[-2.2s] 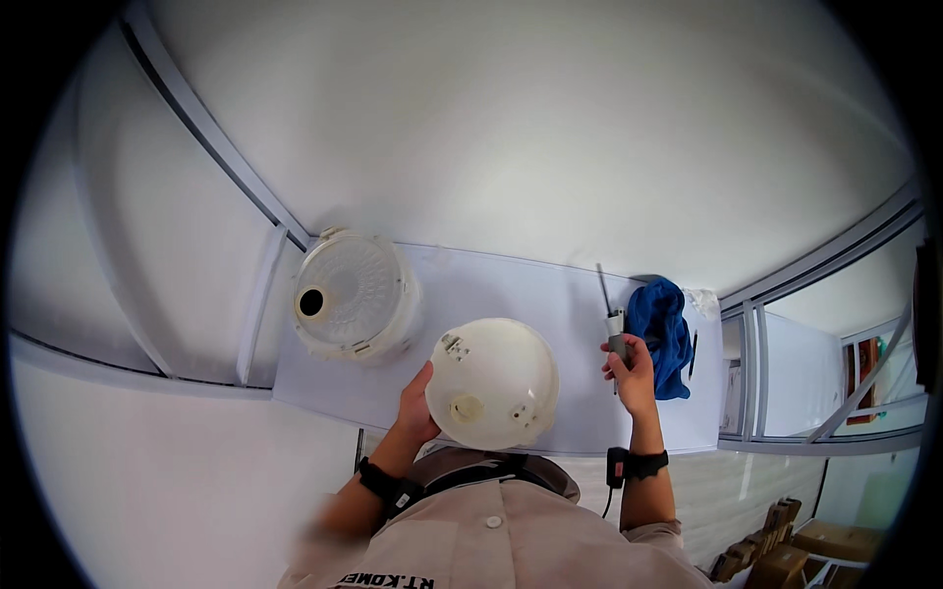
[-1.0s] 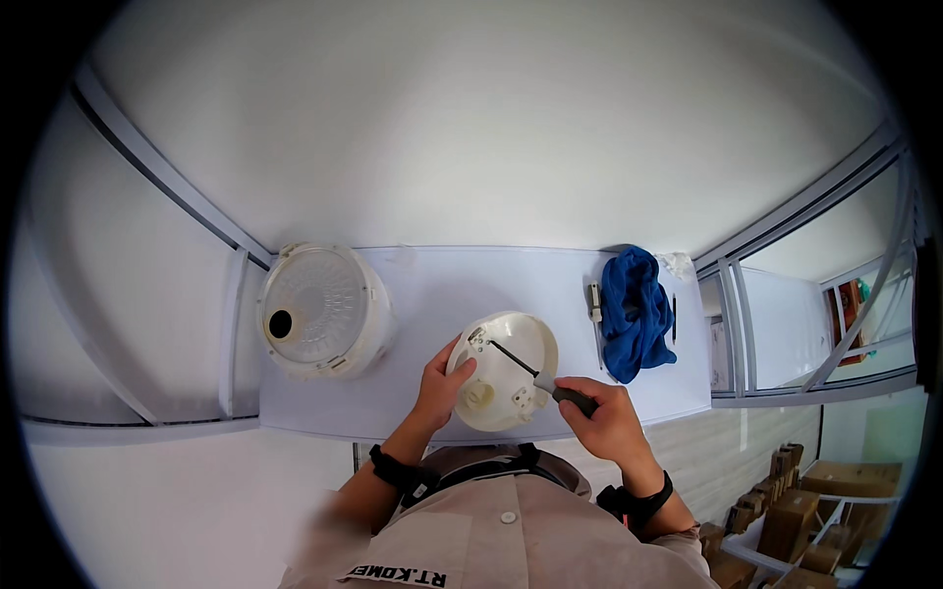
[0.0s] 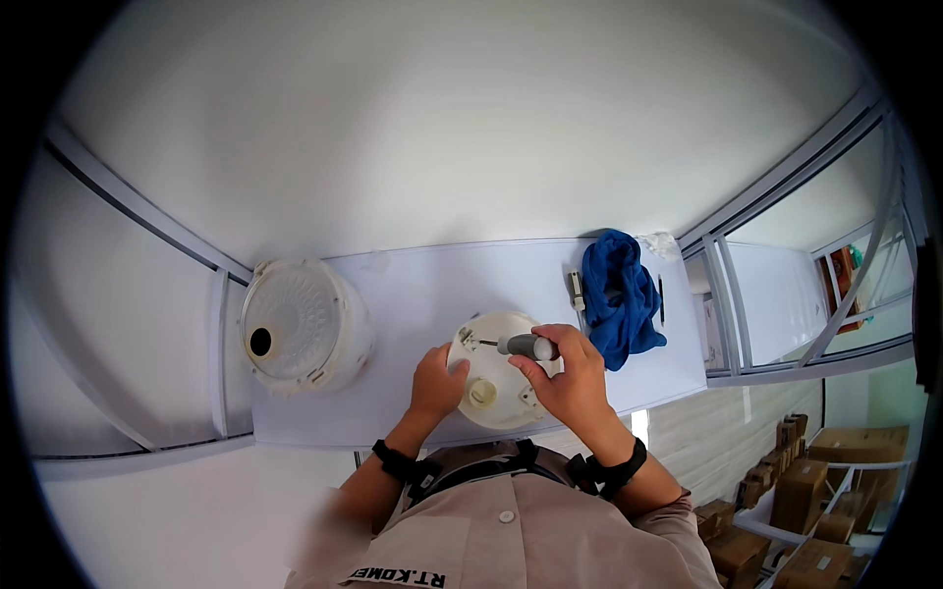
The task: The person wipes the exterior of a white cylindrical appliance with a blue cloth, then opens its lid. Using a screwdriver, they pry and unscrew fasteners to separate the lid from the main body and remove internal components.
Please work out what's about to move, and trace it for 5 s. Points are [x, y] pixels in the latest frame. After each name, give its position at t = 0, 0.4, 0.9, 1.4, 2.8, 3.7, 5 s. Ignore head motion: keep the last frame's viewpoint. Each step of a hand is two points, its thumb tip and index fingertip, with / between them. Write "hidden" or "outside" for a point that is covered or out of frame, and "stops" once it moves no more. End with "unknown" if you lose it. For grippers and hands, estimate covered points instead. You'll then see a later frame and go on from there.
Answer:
round white plastic lid: [501, 370] [503, 369] [509, 370] [507, 367] [510, 374] [525, 388] [545, 383]
gray-handled screwdriver: [511, 345] [541, 360] [548, 368] [550, 367] [552, 383] [572, 381] [566, 368]
left hand: [465, 363]/[457, 347] [466, 367]/[461, 347] [467, 369]/[460, 348] [465, 367]/[458, 345] [464, 372]/[459, 348] [473, 384]/[465, 360] [501, 386]/[482, 365]
right hand: [520, 354]/[540, 331] [559, 373]/[571, 350] [566, 388]/[572, 374] [575, 382]/[577, 381] [572, 408]/[581, 391] [600, 389]/[605, 381] [581, 386]/[594, 356]

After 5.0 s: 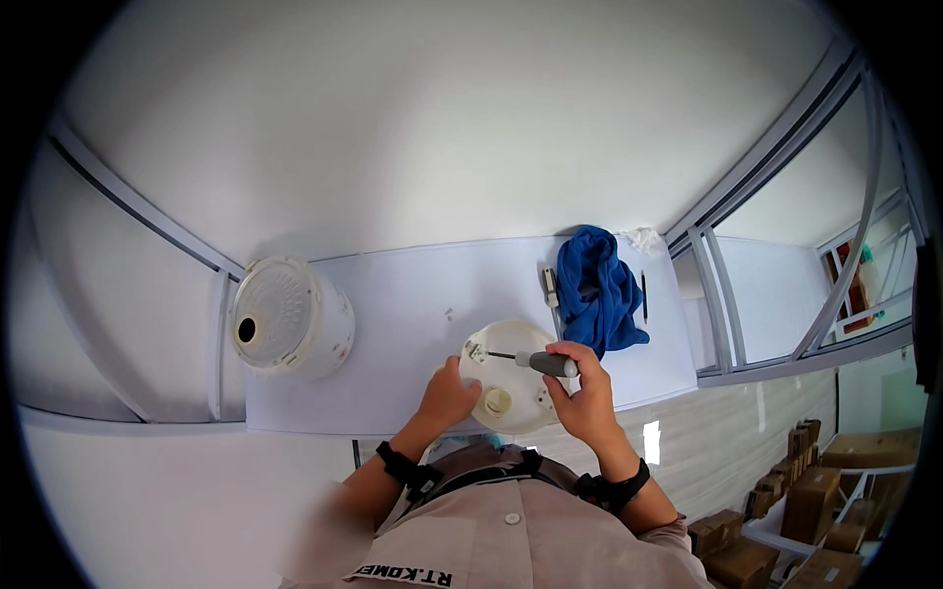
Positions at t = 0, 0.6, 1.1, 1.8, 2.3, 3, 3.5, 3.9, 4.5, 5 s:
gray-handled screwdriver: [528, 359] [508, 349] [504, 349] [538, 339] [542, 348] [530, 357] [520, 361] [525, 360] stops
left hand: [476, 382]/[460, 362] [484, 364]/[483, 348] [476, 361]/[475, 357] [472, 357]/[468, 349] [434, 344]/[431, 341] [451, 367]/[440, 361] [467, 360]/[456, 358] [459, 355]/[452, 348] [463, 359]/[458, 345] [464, 359]/[461, 343]
right hand: [545, 379]/[554, 347] [519, 363]/[531, 318] [517, 362]/[516, 323] [555, 344]/[584, 300] [571, 345]/[592, 322] [550, 363]/[577, 342] [530, 370]/[560, 348] [537, 371]/[569, 352] [539, 370]/[573, 351] [544, 365]/[576, 357]

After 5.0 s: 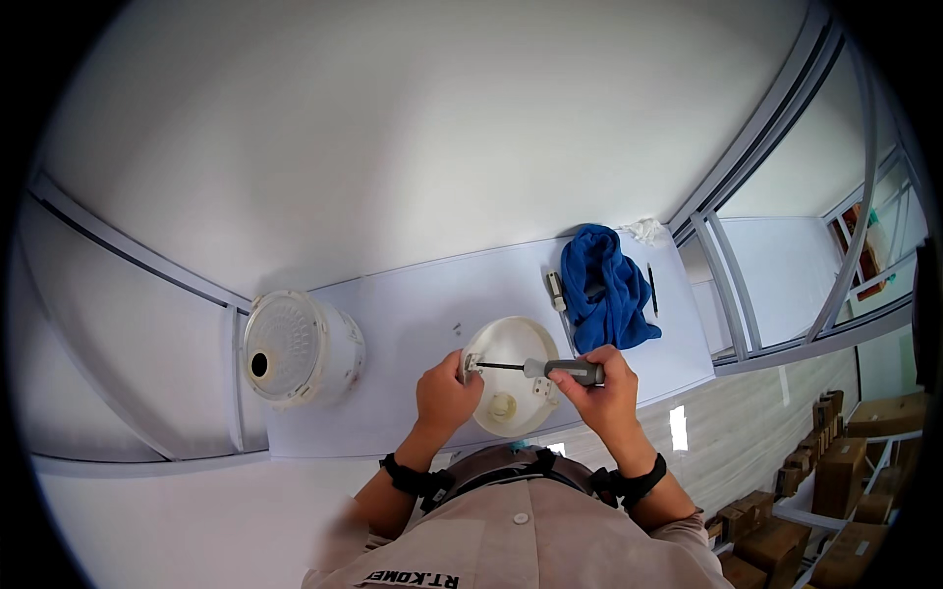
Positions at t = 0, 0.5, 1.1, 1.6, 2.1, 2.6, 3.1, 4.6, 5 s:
right hand: [553, 374]/[585, 362] [540, 401]/[568, 387] [557, 385]/[578, 362] [561, 386]/[573, 360] [557, 380]/[568, 357] [543, 387]/[552, 357] [552, 385]/[552, 352] [548, 382]/[554, 341] [536, 382]/[543, 343]

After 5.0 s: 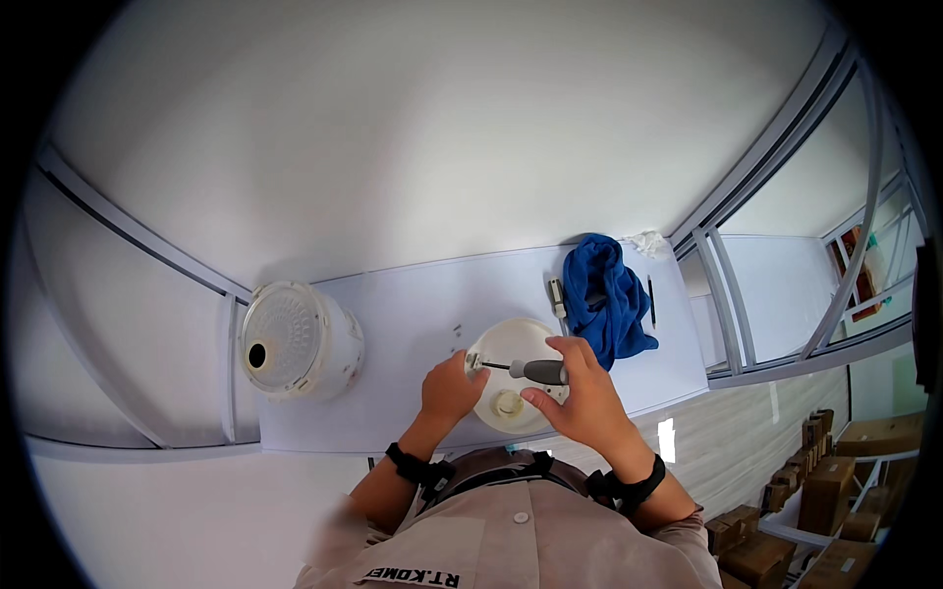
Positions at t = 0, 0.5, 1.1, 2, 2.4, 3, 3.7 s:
left hand: [485, 370]/[471, 361] [486, 376]/[470, 358] [479, 373]/[480, 361] [449, 350]/[449, 344] [453, 352]/[453, 343] [487, 379]/[484, 360] [488, 375]/[484, 357]
right hand: [536, 386]/[546, 348] [538, 395]/[531, 366] [533, 395]/[524, 368] [553, 387]/[559, 360] [551, 391]/[557, 365] [536, 400]/[535, 374] [538, 398]/[537, 375]

